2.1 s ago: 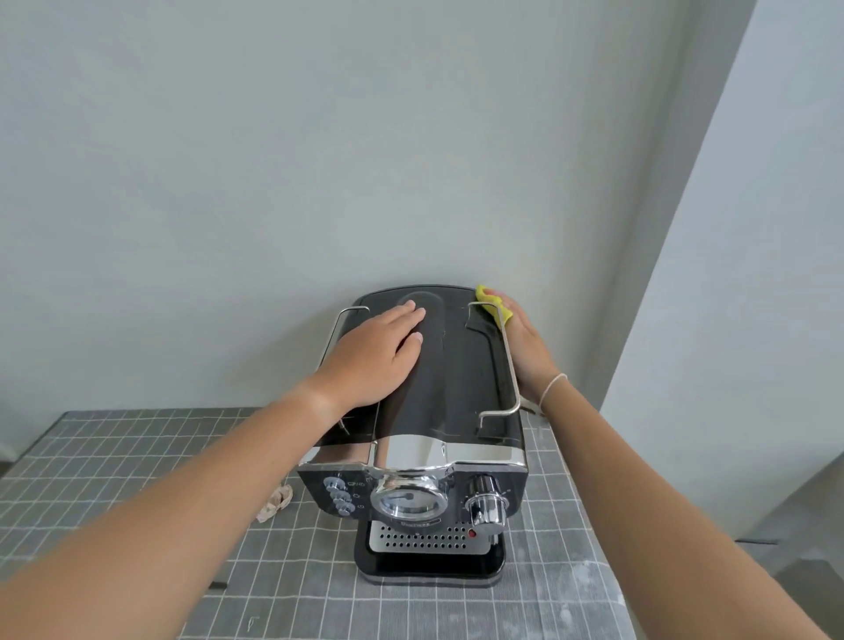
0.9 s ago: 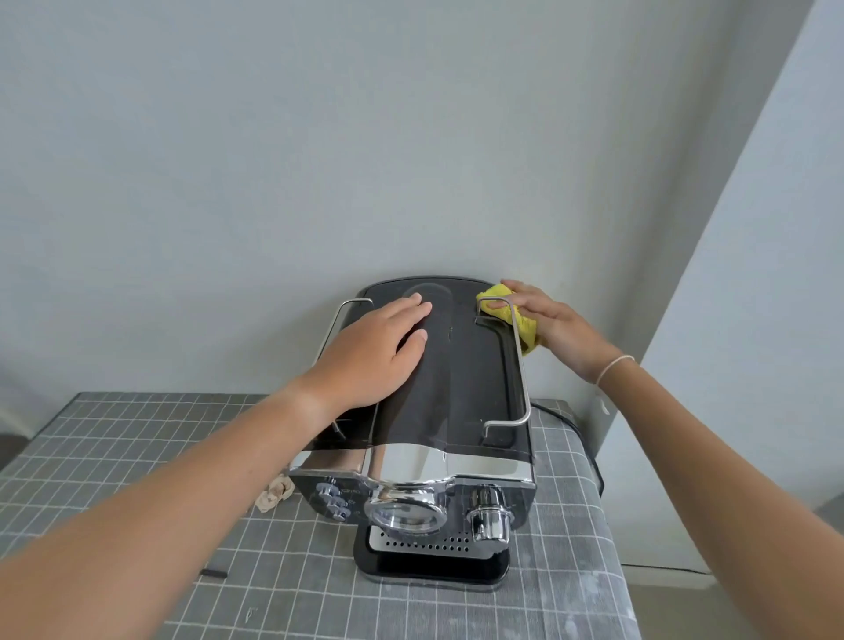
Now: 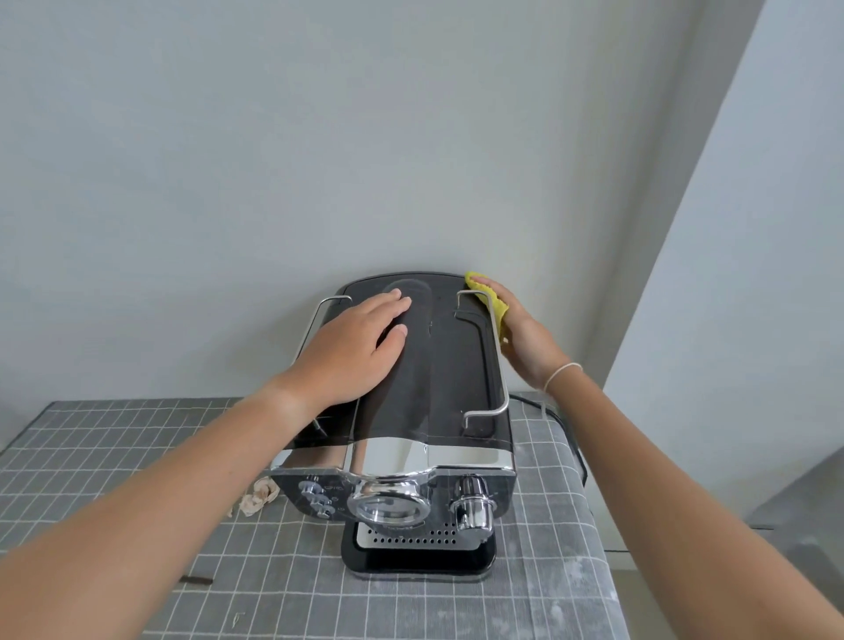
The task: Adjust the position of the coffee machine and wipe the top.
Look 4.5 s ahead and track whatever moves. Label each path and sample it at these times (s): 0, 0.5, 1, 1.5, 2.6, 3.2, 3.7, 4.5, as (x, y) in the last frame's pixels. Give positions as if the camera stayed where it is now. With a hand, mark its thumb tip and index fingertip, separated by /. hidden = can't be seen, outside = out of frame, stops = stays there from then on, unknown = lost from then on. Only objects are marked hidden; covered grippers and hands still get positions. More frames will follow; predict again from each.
yellow cloth: (489, 301) (503, 344) (500, 334) (493, 322) (388, 372) (391, 307) (379, 314) (337, 376)
left hand: (400, 322)/(411, 294) (400, 322)/(411, 292) (401, 323)/(411, 293) (400, 323)/(411, 293) (314, 309)/(334, 290) (331, 300)/(345, 282) (329, 299)/(344, 281) (304, 358)/(327, 328)
right hand: (483, 294)/(462, 280) (503, 330)/(488, 303) (497, 325)/(486, 306) (489, 309)/(480, 290) (367, 340)/(413, 311) (381, 287)/(386, 268) (373, 291)/(360, 278) (328, 360)/(292, 363)

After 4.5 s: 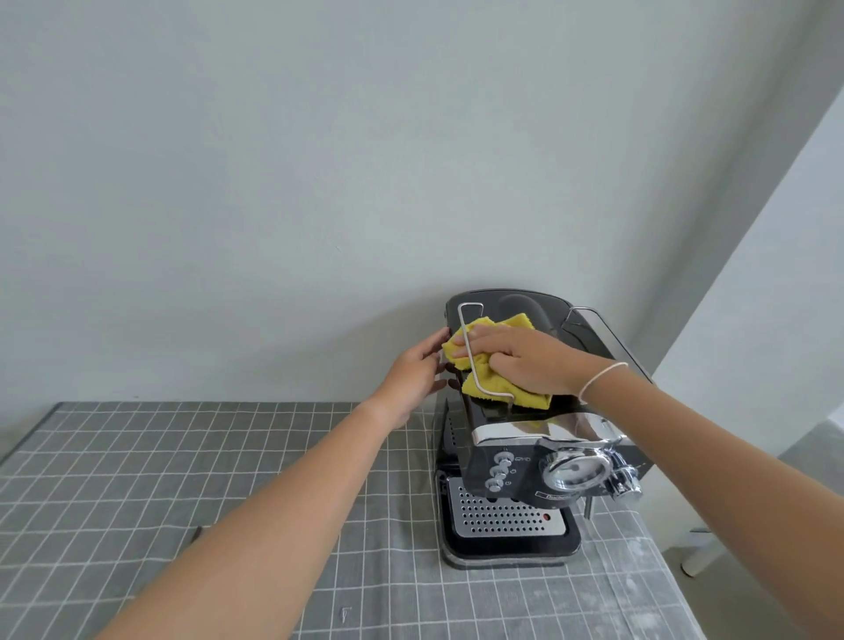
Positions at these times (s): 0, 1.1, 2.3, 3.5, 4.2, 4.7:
yellow cloth: (496, 367) (496, 353) (484, 354) (494, 352) (539, 388) (553, 435)
left hand: (437, 354)/(449, 330) (429, 352)/(449, 323) (425, 363)/(452, 333) (426, 363)/(449, 336) (448, 345)/(456, 332) (461, 361)/(463, 337)
right hand: (490, 353)/(447, 356) (492, 340)/(462, 331) (480, 334)/(461, 327) (457, 345)/(459, 315) (526, 370)/(505, 362) (510, 450)/(497, 428)

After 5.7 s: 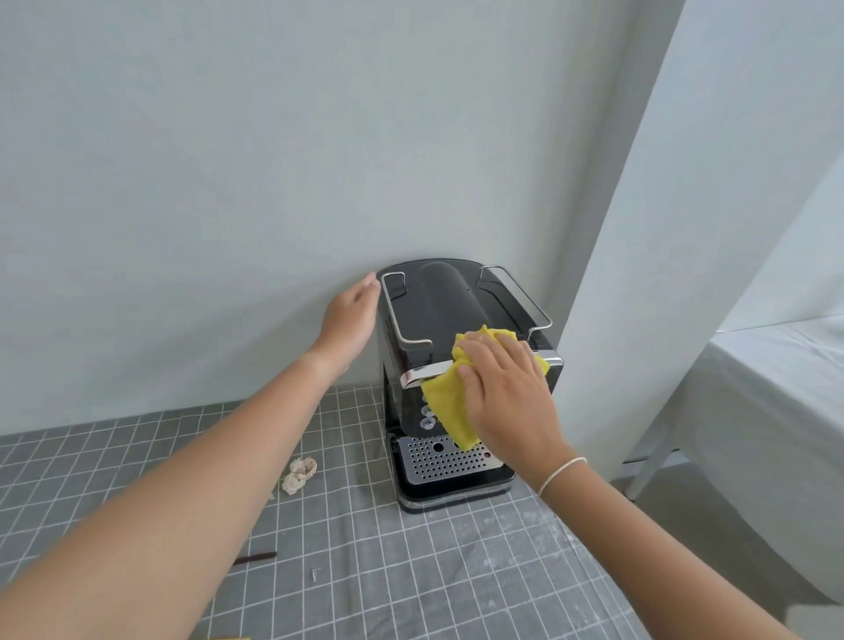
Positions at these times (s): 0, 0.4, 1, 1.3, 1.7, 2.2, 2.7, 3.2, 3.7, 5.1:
yellow cloth: (464, 388) (508, 390) (538, 367) (546, 374) (545, 372) (536, 378) (518, 395) (515, 364) (464, 320) (446, 294)
left hand: (375, 282)/(381, 276) (439, 290)/(442, 272) (454, 287)/(449, 274) (449, 286)/(445, 271) (444, 284)/(441, 270) (437, 282)/(432, 268) (428, 290)/(428, 280) (398, 301)/(383, 279) stops
right hand: (465, 364)/(457, 347) (518, 362)/(507, 340) (540, 328)/(514, 324) (548, 335)/(516, 333) (549, 337)/(517, 336) (540, 339)/(522, 332) (536, 356)/(521, 339) (486, 353)/(473, 316) (441, 284)/(436, 260) (424, 276)/(419, 261)

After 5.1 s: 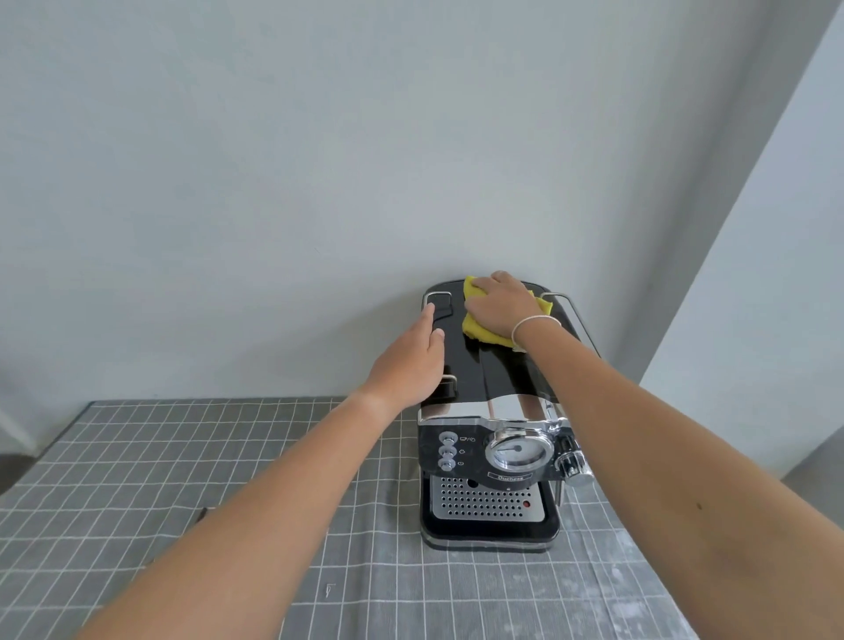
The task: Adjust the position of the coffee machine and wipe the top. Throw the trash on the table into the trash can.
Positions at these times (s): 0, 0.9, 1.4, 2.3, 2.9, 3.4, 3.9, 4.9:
yellow cloth: (498, 319) (533, 434) (557, 585) outside outside stops
yellow bent straw: outside outside outside outside outside (126, 637) (287, 496) (310, 454)
dark brown bent straw: hidden hidden hidden (198, 563) (198, 563) (198, 563) (207, 556) (220, 544)
left hand: (437, 326)/(431, 298) (454, 355)/(451, 330) (464, 405)/(456, 352) (406, 448)/(402, 395) (162, 556)/(176, 510) (123, 564)/(151, 534) (213, 556)/(236, 542) (215, 555)/(228, 551)
right hand: (473, 300)/(472, 281) (530, 405)/(489, 388) (565, 572)/(530, 541) (456, 625)/(453, 585) (287, 629)/(289, 599) (198, 625)/(207, 614) (340, 520)/(336, 521) (338, 476)/(341, 469)

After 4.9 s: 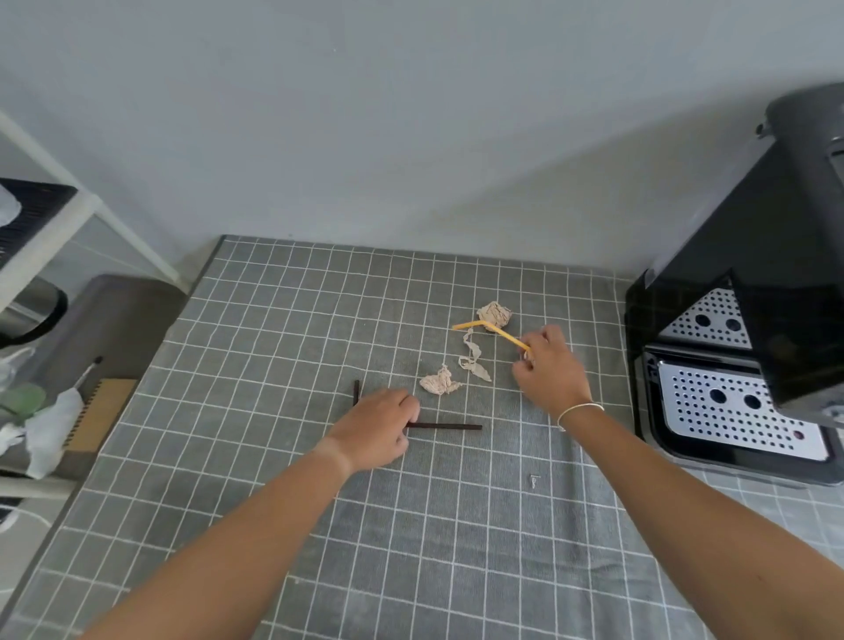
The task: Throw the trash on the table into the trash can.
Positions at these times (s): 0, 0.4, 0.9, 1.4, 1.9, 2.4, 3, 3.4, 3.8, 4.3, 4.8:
yellow bent straw: (504, 334) (500, 291) (486, 294) (455, 342) (541, 433) outside outside outside outside outside outside
dark brown bent straw: (422, 425) (433, 387) (444, 385) (368, 402) (399, 435) outside outside outside outside hidden hidden
crumpled tissue wad: (527, 354) hidden hidden hidden hidden hidden outside outside outside hidden hidden
crumpled tissue wad: (439, 383) (441, 379) hidden hidden hidden hidden outside outside outside hidden hidden
crumpled tissue wad: (493, 314) (490, 317) (491, 333) (469, 371) (553, 457) outside outside outside outside hidden hidden
twisted tissue strip: (473, 360) (473, 360) (473, 358) (470, 385) hidden hidden hidden hidden hidden hidden hidden
left hand: (400, 424)/(411, 421) (416, 395)/(430, 379) (432, 389)/(432, 384) (360, 404)/(359, 406) (396, 415)/(385, 437) outside outside outside outside outside outside
right hand: (522, 358)/(522, 350) (503, 309)/(503, 304) (487, 334)/(497, 333) (463, 370)/(468, 373) (536, 460)/(543, 475) outside outside outside outside outside outside

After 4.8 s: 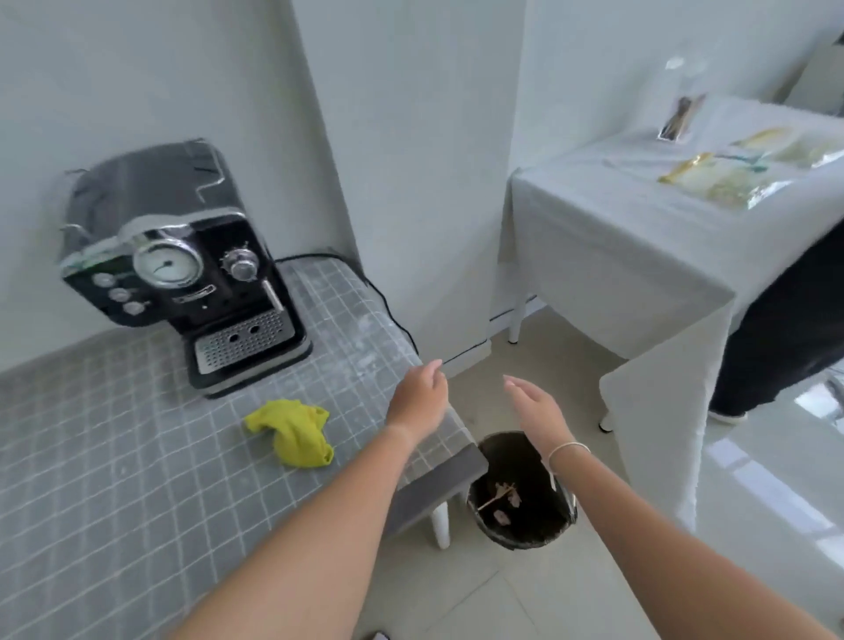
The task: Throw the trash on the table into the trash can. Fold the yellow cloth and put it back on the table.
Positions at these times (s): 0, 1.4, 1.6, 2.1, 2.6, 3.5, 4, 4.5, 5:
yellow cloth: (294, 431) (291, 429) (296, 429) (198, 429) outside outside outside outside outside
left hand: (438, 372)/(441, 358) (190, 433)/(207, 410) (228, 422)/(240, 401) (152, 421)/(153, 413) outside outside outside outside outside
right hand: (506, 385)/(499, 376) (269, 420)/(289, 399) (272, 420)/(276, 395) (178, 437)/(170, 386) outside outside outside outside outside

